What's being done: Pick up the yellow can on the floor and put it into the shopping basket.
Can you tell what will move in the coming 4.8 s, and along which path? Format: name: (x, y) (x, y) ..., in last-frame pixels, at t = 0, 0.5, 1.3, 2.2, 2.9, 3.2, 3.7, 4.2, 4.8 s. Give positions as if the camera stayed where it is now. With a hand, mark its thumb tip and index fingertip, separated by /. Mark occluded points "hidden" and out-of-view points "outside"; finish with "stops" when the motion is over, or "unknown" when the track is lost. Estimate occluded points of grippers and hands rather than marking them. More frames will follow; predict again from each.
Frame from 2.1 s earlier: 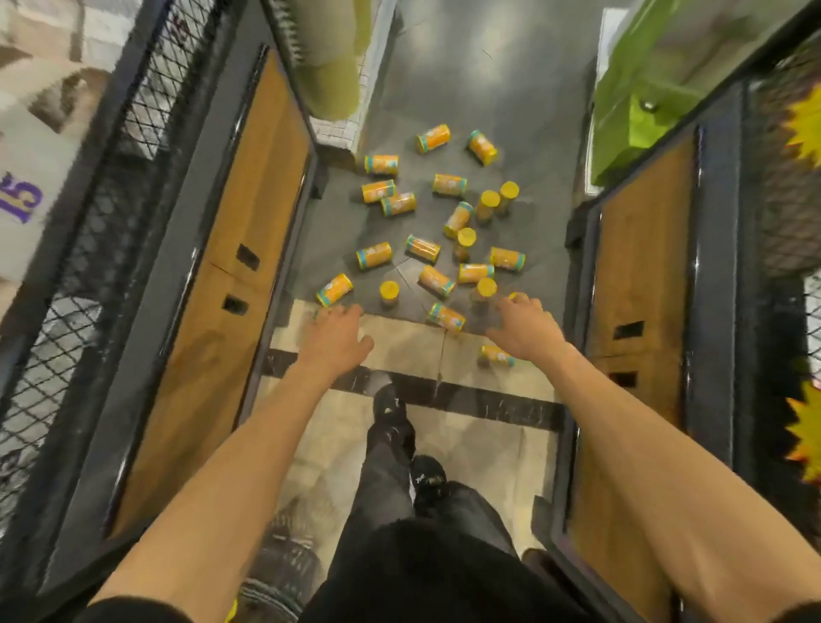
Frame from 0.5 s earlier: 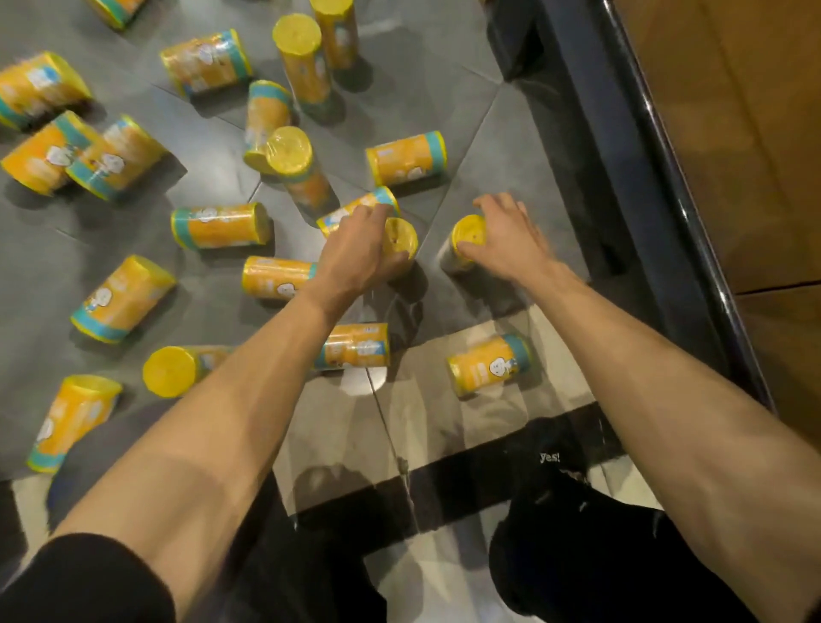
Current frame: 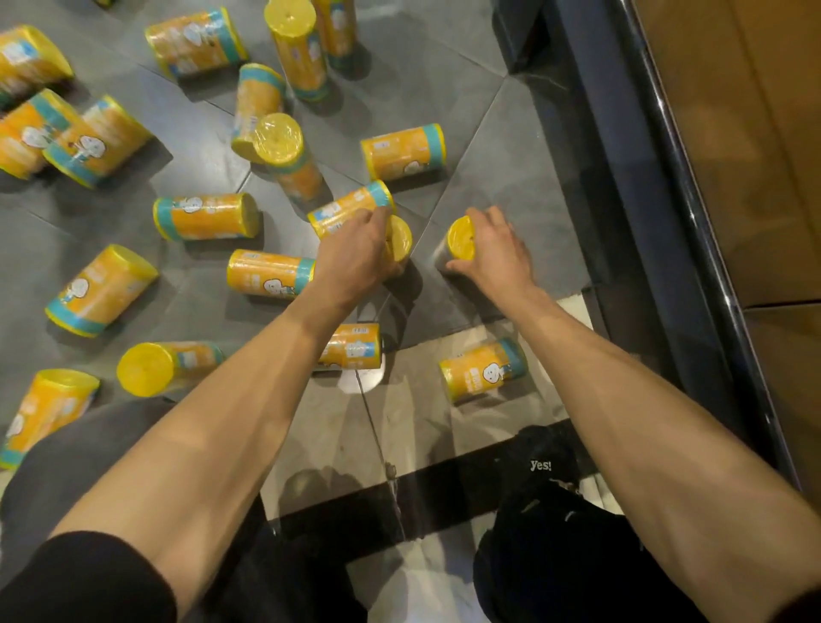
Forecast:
yellow can with teal band: (395, 240) (309, 243) hidden hidden hidden hidden hidden outside outside
yellow can with teal band: (458, 241) (476, 228) hidden hidden hidden hidden hidden outside outside
left hand: (402, 266)/(384, 212) (347, 277)/(296, 208) unknown
right hand: (447, 261)/(470, 211) (454, 263)/(493, 197) unknown

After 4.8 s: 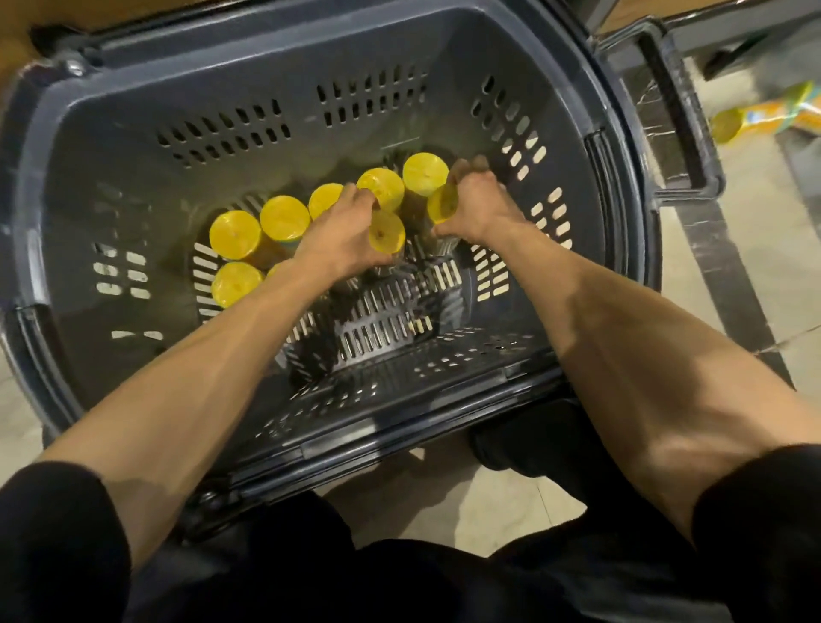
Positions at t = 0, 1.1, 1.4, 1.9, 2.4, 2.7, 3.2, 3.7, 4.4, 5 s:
yellow can with teal band: (443, 206) (432, 223) (439, 222) stops
left hand: (396, 261)/(370, 208) (373, 247)/(341, 216) (286, 181)/(264, 129) unknown
right hand: (432, 236)/(454, 183) (434, 230)/(459, 193) (486, 135)/(511, 82) unknown

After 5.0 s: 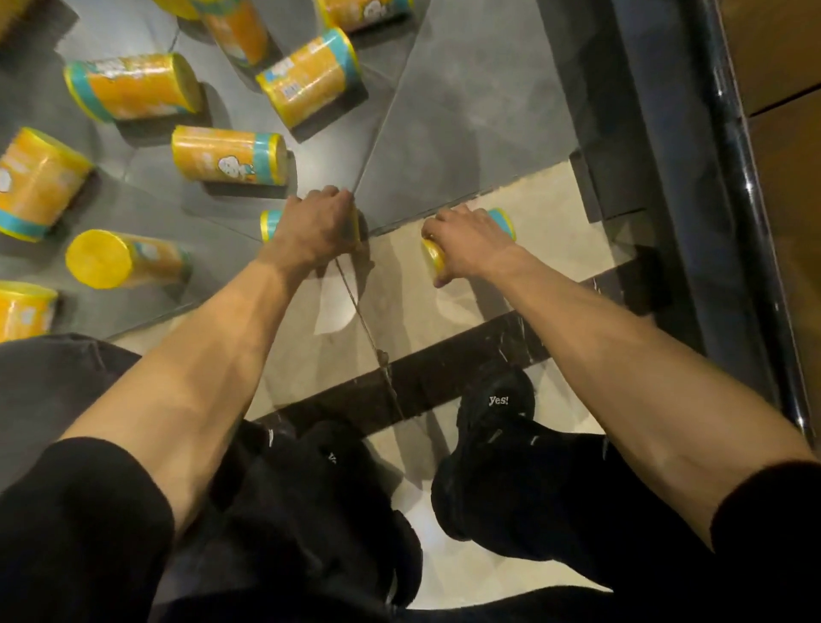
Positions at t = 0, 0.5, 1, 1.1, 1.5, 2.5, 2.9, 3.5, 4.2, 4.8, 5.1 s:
yellow can with teal band: (310, 226) (311, 241) (300, 233) (254, 210) hidden hidden hidden hidden hidden outside outside
yellow can with teal band: (467, 240) (467, 252) (507, 215) (558, 174) hidden hidden hidden hidden hidden outside outside
left hand: (364, 246)/(349, 209) (365, 268)/(348, 223) (332, 267)/(268, 185) (294, 259)/(194, 135) unknown
right hand: (436, 284)/(429, 235) (436, 293)/(430, 241) (464, 257)/(493, 165) (493, 238)/(534, 111) unknown

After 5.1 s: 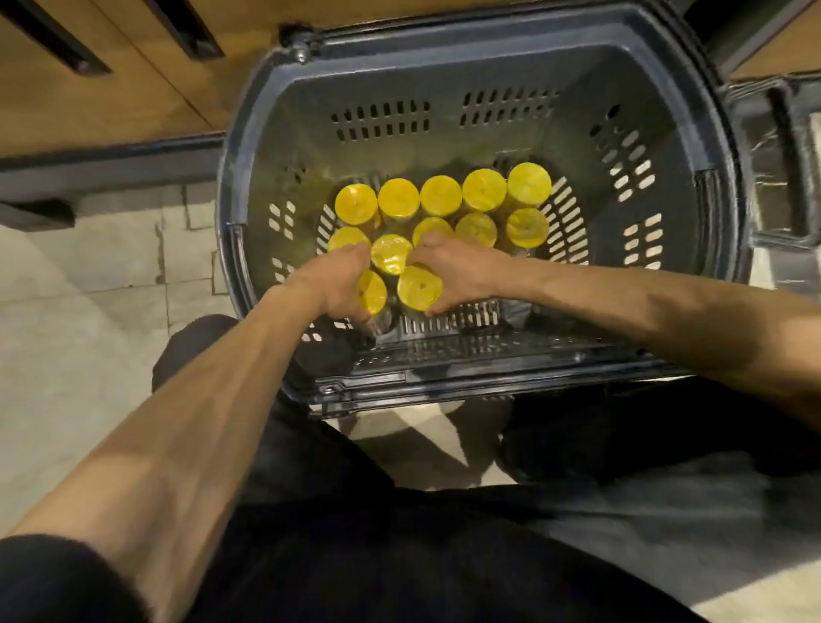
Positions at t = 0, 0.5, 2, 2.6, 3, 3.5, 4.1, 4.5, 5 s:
left hand: (370, 321)/(364, 268) (379, 325)/(361, 274) (355, 305)/(335, 273) unknown
right hand: (429, 319)/(412, 268) (419, 322)/(412, 273) (418, 303)/(421, 264) outside unknown

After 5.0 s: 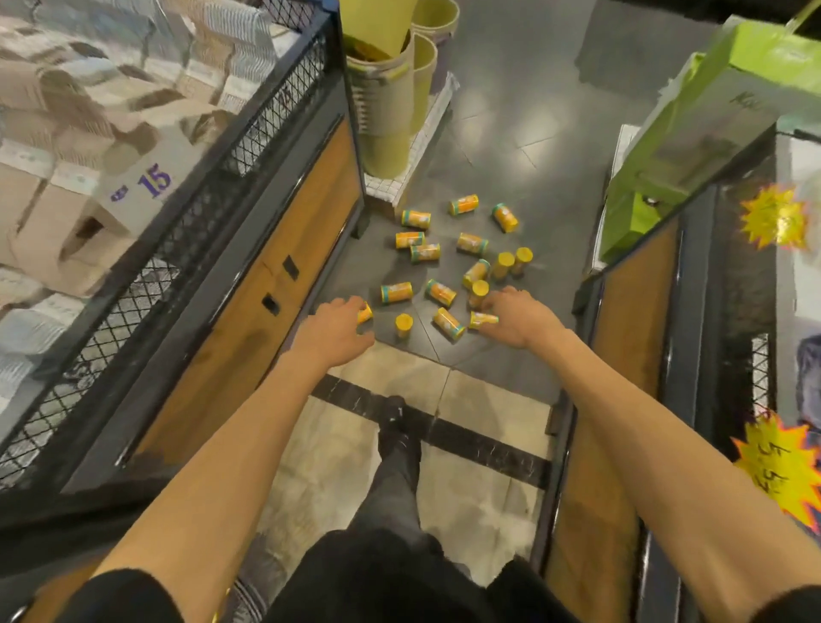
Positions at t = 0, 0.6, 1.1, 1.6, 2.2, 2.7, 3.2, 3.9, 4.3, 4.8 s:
yellow can with teal band: (404, 325) (404, 325) (404, 325) (404, 324) (404, 323) (397, 279) (367, 259) (247, 586) outside outside
yellow can with teal band: (448, 324) (448, 324) (448, 324) (442, 318) (444, 321) (447, 272) (429, 217) (294, 420) outside outside
left hand: (372, 331)/(363, 306) (402, 275)/(393, 266) (407, 310)/(400, 300) (411, 330)/(404, 311) (409, 329)/(403, 313) (407, 283)/(393, 267) (393, 252)/(355, 238) (295, 553)/(201, 603) outside outside
right hand: (475, 327)/(482, 308) (461, 271)/(469, 265) (446, 303)/(455, 296) (432, 318)/(445, 312) (429, 317)/(443, 311) (435, 273)/(449, 263) (422, 232)/(422, 203) (306, 457)/(257, 400) outside outside

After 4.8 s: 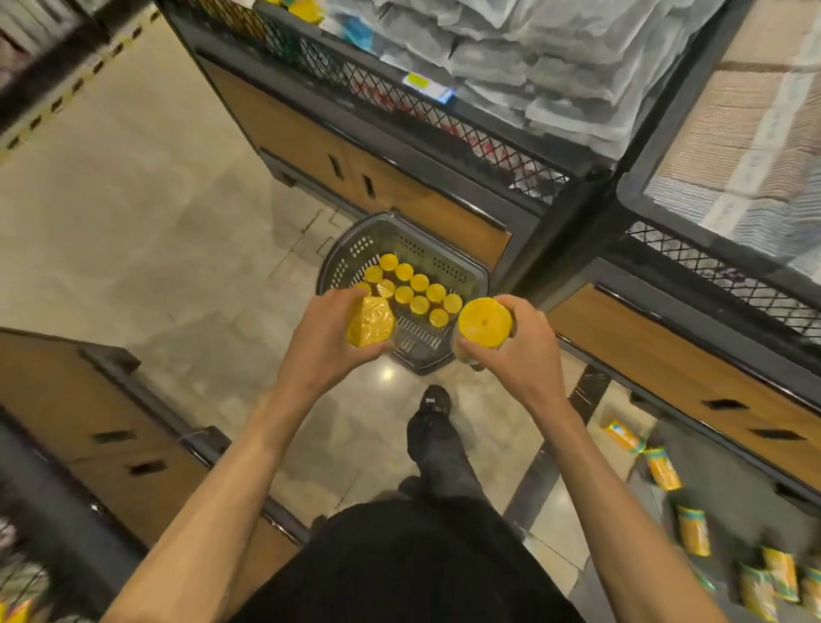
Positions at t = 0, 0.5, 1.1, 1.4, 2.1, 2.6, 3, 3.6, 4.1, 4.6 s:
yellow can with teal band: (372, 322) (384, 274) (388, 295) (393, 304) stops
yellow can with teal band: (482, 326) (448, 287) (417, 302) (415, 310) (411, 317) stops
left hand: (393, 348)/(367, 292) (394, 293)/(379, 259) (385, 310)/(389, 286) (387, 314)/(398, 297) (392, 322)/(402, 306) (387, 322)/(402, 305) (386, 320)/(400, 306) (361, 286)/(364, 272) (392, 227)/(394, 210) (493, 253)/(503, 229)
right hand: (457, 340)/(490, 301) (428, 297)/(455, 271) (406, 310)/(422, 295) (408, 317)/(420, 302) (406, 327)/(415, 308) (402, 328)/(416, 310) (402, 330)/(415, 312) (409, 315)/(423, 310) (464, 261)/(483, 253) (577, 312)/(608, 306)

